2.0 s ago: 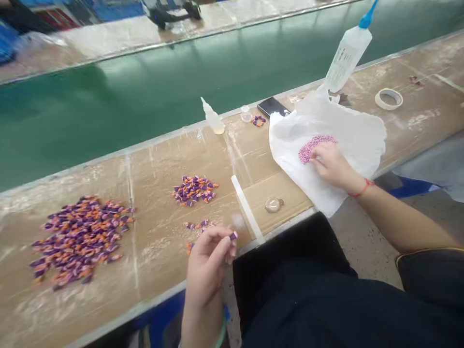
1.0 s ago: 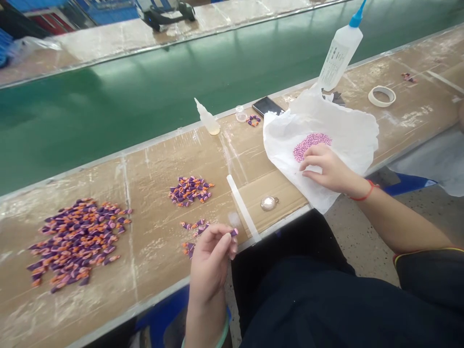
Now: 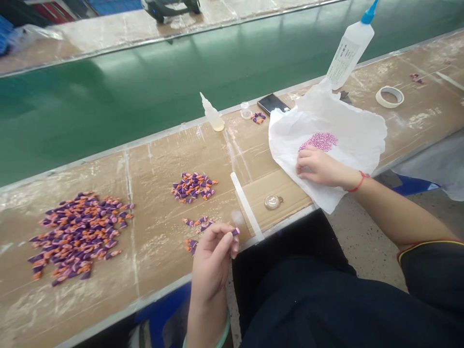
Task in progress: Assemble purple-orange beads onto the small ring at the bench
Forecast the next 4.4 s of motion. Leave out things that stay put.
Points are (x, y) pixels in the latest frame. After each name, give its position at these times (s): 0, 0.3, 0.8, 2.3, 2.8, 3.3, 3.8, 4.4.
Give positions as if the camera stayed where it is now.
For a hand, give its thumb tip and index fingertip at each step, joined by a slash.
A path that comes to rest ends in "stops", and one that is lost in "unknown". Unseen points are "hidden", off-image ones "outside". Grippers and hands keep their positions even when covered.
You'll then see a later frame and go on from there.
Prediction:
purple-orange cone bead: (236, 232) (236, 232) (262, 222) (278, 215) (248, 217) (248, 222) (251, 226) (258, 233)
tiny pink bead: hidden hidden (294, 179) (278, 210) (277, 199) (272, 202) (267, 206) (265, 229)
left hand: (233, 232)/(231, 234) (234, 233)/(232, 233) (259, 224)/(259, 224) (276, 211)/(278, 220) (248, 220)/(246, 216) (250, 225)/(249, 224) (252, 230)/(250, 225) (259, 242)/(256, 231)
right hand: (299, 173)/(302, 176) (302, 173)/(305, 177) (296, 182)/(297, 179) (283, 214)/(288, 218) (282, 204)/(289, 203) (278, 200)/(288, 197) (275, 206)/(283, 208) (271, 231)/(279, 238)

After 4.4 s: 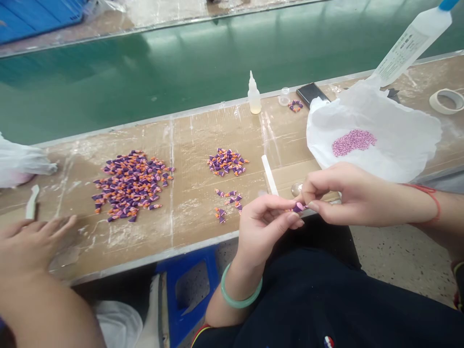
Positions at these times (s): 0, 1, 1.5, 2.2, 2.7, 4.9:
left hand: (299, 214)/(294, 206) (306, 214)/(298, 208) (308, 215)/(301, 209) (219, 183)/(223, 180) (210, 180)/(216, 180) (274, 218)/(272, 215)
right hand: (312, 207)/(320, 215) (310, 209)/(318, 215) (312, 207)/(321, 216) (343, 170)/(332, 171) (356, 160)/(352, 157) unknown

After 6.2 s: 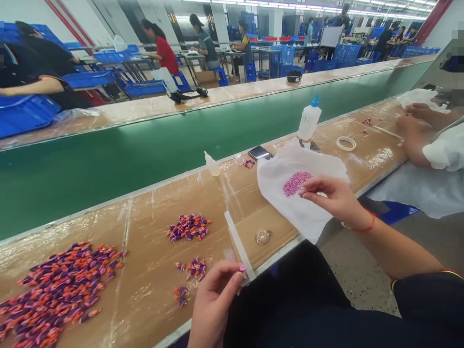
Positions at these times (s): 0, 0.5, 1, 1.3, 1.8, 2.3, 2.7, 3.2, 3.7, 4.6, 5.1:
purple-orange cone bead: (242, 268) (243, 270) (244, 269) (245, 269) (245, 270) (287, 239) (291, 238) (286, 239) (278, 239) (279, 246) (272, 247)
tiny pink bead: hidden hidden hidden hidden hidden hidden hidden (285, 235) (289, 242) (285, 238) (275, 242)
left hand: (242, 272)/(241, 270) (241, 273)/(241, 273) (242, 273)/(243, 273) (244, 272)/(243, 272) (242, 274)/(243, 274) (282, 239)/(287, 244) (288, 235)/(294, 240) (284, 236)/(286, 246) (284, 256)/(285, 253) (274, 243)/(278, 250) (270, 246)/(270, 256)
right hand: (301, 194)/(299, 191) (301, 188)/(298, 188) (302, 185)/(301, 187) (301, 191)/(300, 193) (299, 190)/(300, 194) (292, 223)/(297, 226) (291, 227)/(293, 238) (285, 231)/(289, 235) (285, 245)/(298, 255) (290, 235)/(295, 248) (281, 242)/(285, 249)

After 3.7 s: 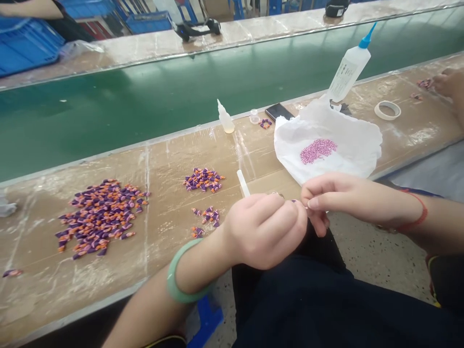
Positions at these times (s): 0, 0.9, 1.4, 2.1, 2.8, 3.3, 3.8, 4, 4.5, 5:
purple-orange cone bead: (294, 201) (294, 208) (286, 208) (257, 222) (258, 219) (260, 215) (261, 219) (262, 219) (264, 220) (266, 219)
tiny pink bead: (307, 206) (303, 201) (289, 204) hidden hidden (271, 205) (268, 217) (269, 216) hidden hidden
left hand: (300, 218)/(300, 216) (289, 204)/(293, 212) (283, 207)/(283, 216) (253, 220)/(254, 224) (259, 221)/(258, 220) (258, 217)/(258, 219) (261, 226)/(257, 224) (261, 226)/(259, 224) (264, 225)/(262, 224) (267, 226)/(263, 224)
right hand: (301, 208)/(314, 220) (309, 199)/(313, 213) (296, 204)/(300, 212) (285, 193)/(292, 196) (282, 194)/(288, 196) (272, 206)/(283, 211) (274, 216)/(279, 225) (273, 217)/(278, 227) (271, 218)/(274, 232) (274, 219)/(278, 229)

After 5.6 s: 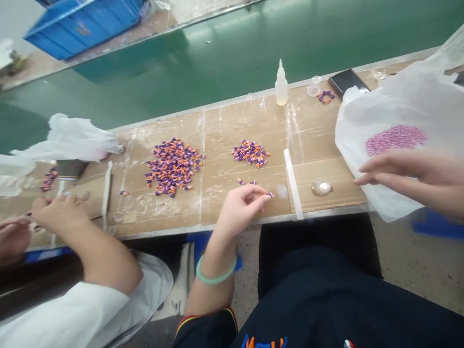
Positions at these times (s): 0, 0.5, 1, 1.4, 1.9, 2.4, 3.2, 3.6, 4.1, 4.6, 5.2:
purple-orange cone bead: hidden hidden (253, 159) (261, 163) (289, 187) (294, 191) (297, 192) (293, 195) (314, 203) (292, 197) (285, 198)
left hand: (272, 197)/(270, 198) (260, 168)/(259, 164) (252, 165)/(256, 161) (265, 165)/(259, 164) (291, 191)/(284, 190) (296, 194)/(288, 194) (301, 196)/(292, 195) (296, 197)/(288, 197) (314, 204)/(308, 205) (297, 197)/(289, 199) (288, 198)/(281, 201)
right hand: (372, 177)/(359, 178) (396, 167)/(388, 166) unknown

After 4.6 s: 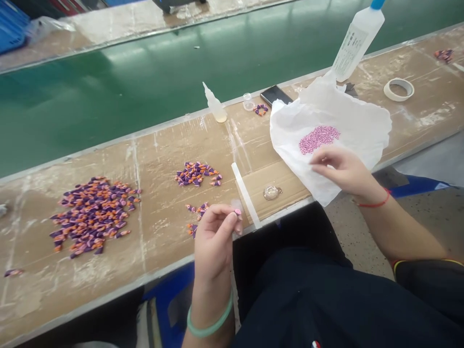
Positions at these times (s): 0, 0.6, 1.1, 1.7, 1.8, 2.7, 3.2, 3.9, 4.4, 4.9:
purple-orange cone bead: (237, 213) (235, 214) (235, 213) (236, 216) (236, 217) (264, 196) (265, 197) (267, 200) (265, 201) (246, 206)
left hand: (240, 212)/(236, 215) (235, 214)/(233, 219) (235, 213)/(232, 217) (235, 216)/(234, 218) (235, 217)/(235, 219) (264, 197)/(270, 200) (264, 197)/(271, 199) (265, 199)/(267, 209) (264, 199)/(263, 206) (248, 208)/(246, 208)
right hand: (310, 166)/(312, 165) (274, 181)/(278, 183) (278, 171)/(279, 174) (277, 172)/(278, 177) (276, 172)/(278, 177) (265, 191)/(271, 194) (265, 189)/(271, 197) (271, 195)/(274, 203) (272, 198)/(276, 203) (279, 187)/(287, 190)

